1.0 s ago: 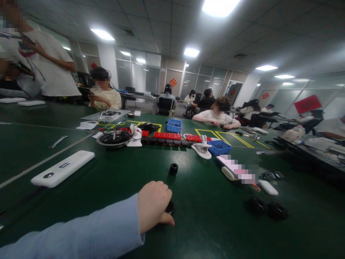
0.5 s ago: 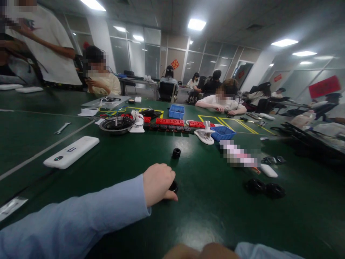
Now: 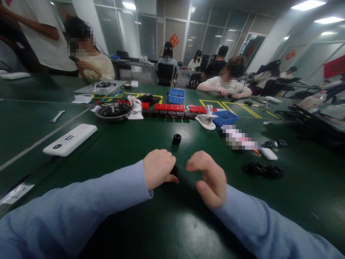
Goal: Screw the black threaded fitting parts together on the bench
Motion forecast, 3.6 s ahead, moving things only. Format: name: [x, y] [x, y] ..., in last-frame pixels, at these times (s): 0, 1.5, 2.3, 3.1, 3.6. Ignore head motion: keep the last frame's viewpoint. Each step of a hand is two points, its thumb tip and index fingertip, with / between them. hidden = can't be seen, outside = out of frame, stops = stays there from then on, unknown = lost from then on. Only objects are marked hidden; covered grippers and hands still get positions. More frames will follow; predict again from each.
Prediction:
left hand: [177, 181]/[169, 167] [167, 177]/[182, 176] [172, 180]/[178, 173] [179, 179]/[167, 169] [178, 180]/[180, 164]
right hand: [193, 178]/[183, 170] [173, 186]/[169, 174] [172, 187]/[167, 171] [172, 186]/[171, 173] [172, 187]/[171, 175]

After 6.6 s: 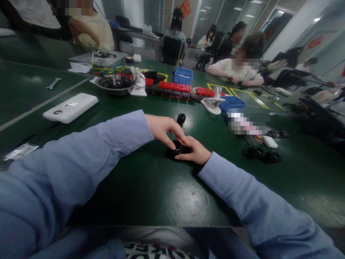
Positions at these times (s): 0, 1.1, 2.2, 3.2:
left hand: [174, 148]/[187, 145] [178, 149]/[174, 142] [181, 147]/[181, 134] [178, 150]/[178, 142]

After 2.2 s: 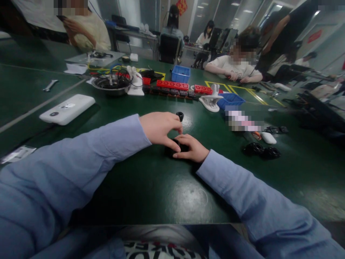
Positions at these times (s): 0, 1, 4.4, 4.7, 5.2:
left hand: [179, 148]/[178, 135] [176, 152]/[176, 143] [187, 148]/[168, 140] [187, 145]/[166, 138] [171, 146]/[185, 141]

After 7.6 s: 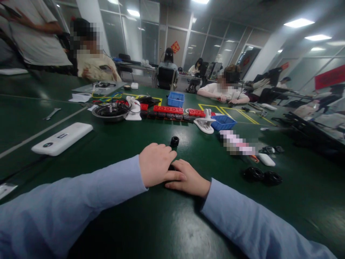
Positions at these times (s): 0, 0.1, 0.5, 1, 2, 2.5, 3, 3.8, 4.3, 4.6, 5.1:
black threaded fitting with cap nut: [172, 169] [170, 171] [171, 177] [171, 176] [175, 173] [169, 173] [171, 175] [172, 174] [174, 174] stops
left hand: [184, 175]/[171, 162] [181, 179]/[177, 164] [165, 182]/[182, 175] [168, 182]/[177, 175] [185, 176]/[167, 166] [173, 179]/[181, 168] [165, 176]/[179, 172] [170, 179]/[172, 170] [177, 180]/[166, 169] [181, 177]/[165, 169] [184, 175]/[165, 167]

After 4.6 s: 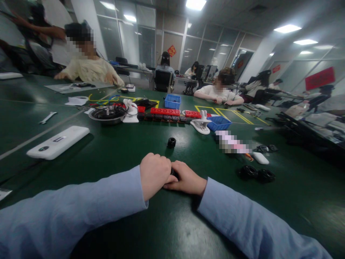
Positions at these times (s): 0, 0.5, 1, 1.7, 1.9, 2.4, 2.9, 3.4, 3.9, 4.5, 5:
left hand: [178, 177]/[162, 169] [181, 175]/[162, 168] [181, 170]/[161, 164] [162, 176]/[175, 176] [164, 176]/[176, 175] [166, 179]/[176, 174] [169, 179]/[172, 172] [174, 178]/[165, 169] [180, 172]/[165, 166] [181, 173]/[165, 166] [176, 165]/[165, 161]
right hand: [163, 188]/[166, 176] [163, 188]/[166, 177] [163, 188]/[168, 177] [164, 187]/[162, 173] [164, 187]/[161, 173] [163, 187]/[161, 172] [163, 188]/[159, 170] [163, 188]/[162, 172] [163, 187]/[164, 174] [164, 187]/[165, 176] [164, 188]/[162, 172]

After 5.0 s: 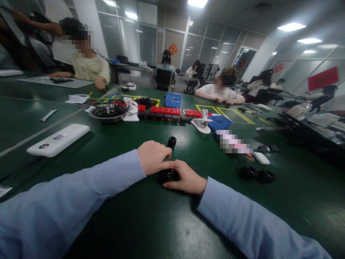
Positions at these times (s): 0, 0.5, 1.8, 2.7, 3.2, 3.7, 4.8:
left hand: [176, 164]/[166, 160] [162, 177]/[177, 174] [169, 178]/[167, 169] [177, 179]/[167, 165] [160, 176]/[174, 169] [161, 176]/[174, 169] [168, 179]/[167, 168]

